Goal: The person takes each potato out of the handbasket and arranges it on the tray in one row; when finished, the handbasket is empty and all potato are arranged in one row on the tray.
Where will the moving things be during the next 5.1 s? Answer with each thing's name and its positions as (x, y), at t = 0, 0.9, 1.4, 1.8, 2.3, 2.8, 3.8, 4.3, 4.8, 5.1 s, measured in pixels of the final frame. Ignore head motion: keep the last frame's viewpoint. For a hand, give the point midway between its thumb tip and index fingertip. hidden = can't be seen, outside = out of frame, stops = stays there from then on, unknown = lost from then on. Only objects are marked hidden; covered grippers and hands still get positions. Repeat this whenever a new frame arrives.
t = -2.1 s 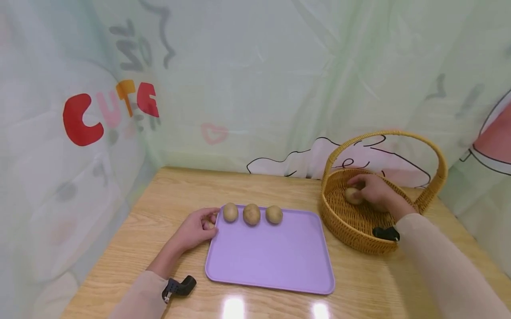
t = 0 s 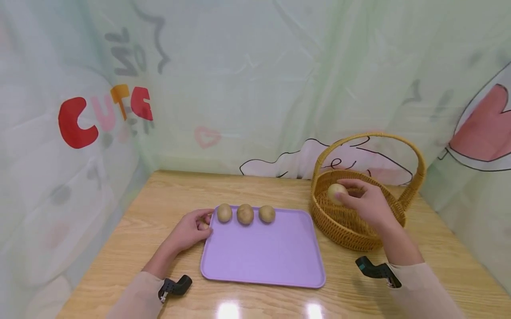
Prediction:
pale yellow potato: (337, 193) (292, 206) (279, 215) (272, 215) stops
right hand: (349, 187) (303, 200) (288, 209) (281, 209) (283, 210) (286, 206) (324, 200) (354, 199) (373, 184) (377, 176)

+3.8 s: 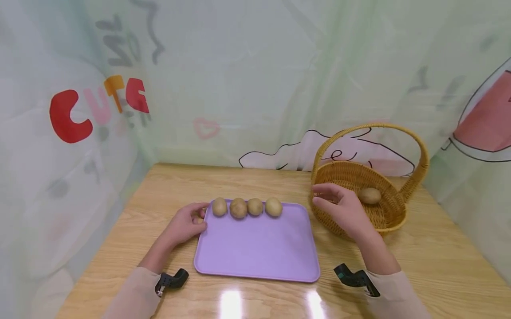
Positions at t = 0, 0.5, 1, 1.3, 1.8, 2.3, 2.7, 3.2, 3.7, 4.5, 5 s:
right hand: (324, 194) (354, 192) (374, 177) (378, 169) (377, 166) (369, 170) (372, 183) (371, 196) (371, 198) (370, 182) (371, 182)

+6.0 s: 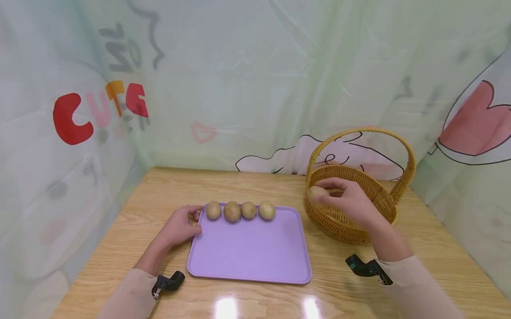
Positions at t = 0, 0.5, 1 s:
brown oval potato: (318, 195) (297, 203) (285, 210)
right hand: (328, 191) (306, 197) (294, 204)

